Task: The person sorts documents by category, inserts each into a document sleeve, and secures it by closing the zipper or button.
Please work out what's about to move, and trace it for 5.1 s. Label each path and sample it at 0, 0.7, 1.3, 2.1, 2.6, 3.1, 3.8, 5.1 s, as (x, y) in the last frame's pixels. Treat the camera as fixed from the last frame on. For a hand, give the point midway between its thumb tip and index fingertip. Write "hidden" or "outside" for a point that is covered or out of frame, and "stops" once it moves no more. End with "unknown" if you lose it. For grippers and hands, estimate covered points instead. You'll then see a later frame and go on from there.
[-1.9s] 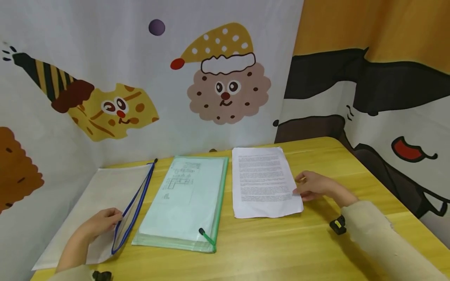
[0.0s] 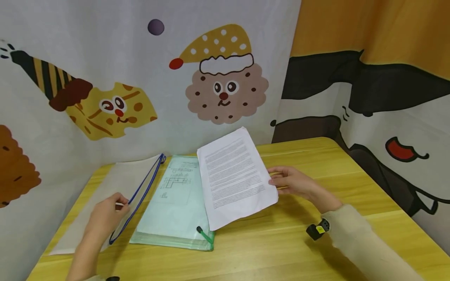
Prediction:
printed white paper document: (234, 178) (210, 189) (200, 193) (190, 191) (186, 191) (183, 193) (177, 196) (175, 199)
translucent document sleeve with blue zipper: (112, 199) (120, 200) (123, 201) (127, 204) (129, 206) stops
left hand: (128, 207) (136, 208) (143, 209) (151, 211) (157, 212) (158, 212) (159, 212) (156, 215)
right hand: (268, 178) (243, 185) (233, 187) (223, 188) (218, 189) (212, 189) (198, 195) (197, 183)

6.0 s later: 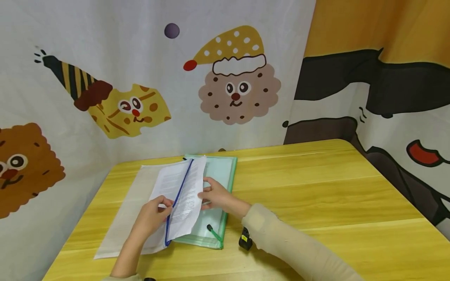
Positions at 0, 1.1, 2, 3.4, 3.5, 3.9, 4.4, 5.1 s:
printed white paper document: (177, 200) (165, 200) (156, 200) (144, 201) (143, 201) (141, 202) (144, 203) (145, 200)
left hand: (171, 210) (171, 210) (171, 209) (165, 212) (164, 213) (163, 216) (158, 220) (154, 221)
right hand: (200, 186) (195, 188) (187, 189) (192, 175) (194, 170) (192, 161) (197, 165) (198, 167)

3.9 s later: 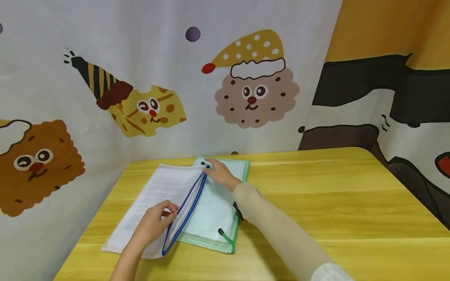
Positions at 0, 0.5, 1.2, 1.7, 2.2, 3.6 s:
left hand: (176, 216) (171, 220) (167, 221) (202, 193) (213, 180) (197, 205)
right hand: (205, 163) (210, 166) (211, 169) (211, 171) (211, 175) (217, 173)

